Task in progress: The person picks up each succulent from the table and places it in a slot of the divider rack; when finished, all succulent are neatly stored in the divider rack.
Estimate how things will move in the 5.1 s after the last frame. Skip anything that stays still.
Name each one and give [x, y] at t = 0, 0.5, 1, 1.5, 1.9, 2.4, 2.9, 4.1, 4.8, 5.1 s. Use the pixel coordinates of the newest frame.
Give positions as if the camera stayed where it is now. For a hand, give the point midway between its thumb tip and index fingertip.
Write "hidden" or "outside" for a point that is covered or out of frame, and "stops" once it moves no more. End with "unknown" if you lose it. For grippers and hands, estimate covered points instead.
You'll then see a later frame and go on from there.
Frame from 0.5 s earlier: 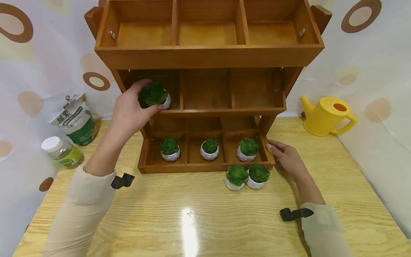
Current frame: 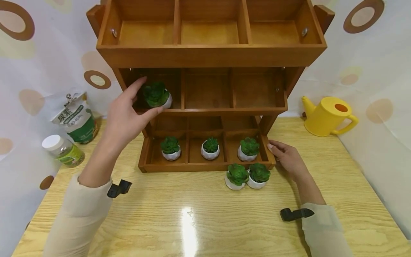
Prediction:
left hand: [163, 95] [174, 109] [207, 146] [217, 160] [223, 168] [229, 176] [232, 176] [236, 172] [238, 174] [239, 175]

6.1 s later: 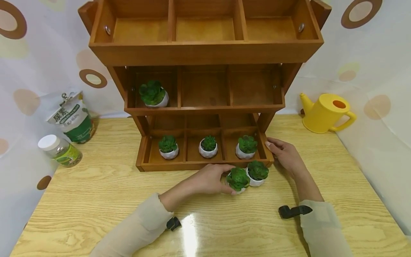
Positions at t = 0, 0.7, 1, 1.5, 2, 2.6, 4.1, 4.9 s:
green succulent in white pot: [238, 181] [239, 181] [238, 181] [239, 182] [238, 181] [235, 174] [203, 116] [207, 83]
left hand: [241, 178] [243, 180] [243, 181] [243, 180] [244, 181] [240, 173] [211, 119] [213, 84]

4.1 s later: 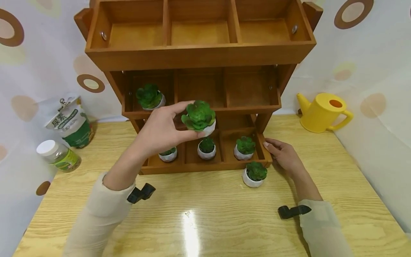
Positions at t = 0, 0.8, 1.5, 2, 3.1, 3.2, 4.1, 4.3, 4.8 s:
green succulent in white pot: [200, 119] [203, 86] [206, 87] [209, 90] [207, 95] stops
left hand: [208, 121] [209, 86] [211, 87] [213, 91] [212, 92] [213, 93] [234, 143] [236, 152] [240, 164]

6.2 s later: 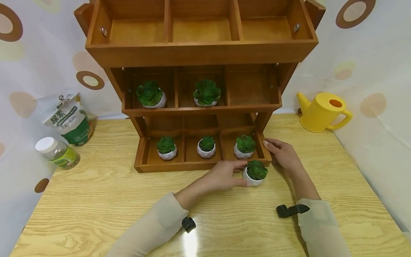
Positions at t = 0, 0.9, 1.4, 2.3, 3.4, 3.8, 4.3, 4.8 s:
dark green succulent in white pot: [256, 173] [260, 177] [261, 178] [262, 180] [259, 167] [257, 151] [256, 128] [256, 104]
left hand: [253, 170] [261, 174] [265, 175] [264, 176] [262, 163] [260, 149] [258, 126] [258, 104]

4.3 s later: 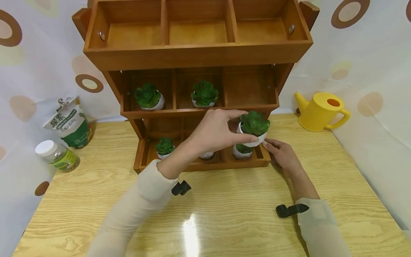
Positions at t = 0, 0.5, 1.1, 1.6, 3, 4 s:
dark green succulent in white pot: [254, 128] [253, 105] [255, 85] [258, 84] [259, 90] [258, 93]
left hand: [255, 127] [255, 105] [257, 86] [260, 85] [261, 89] [265, 104]

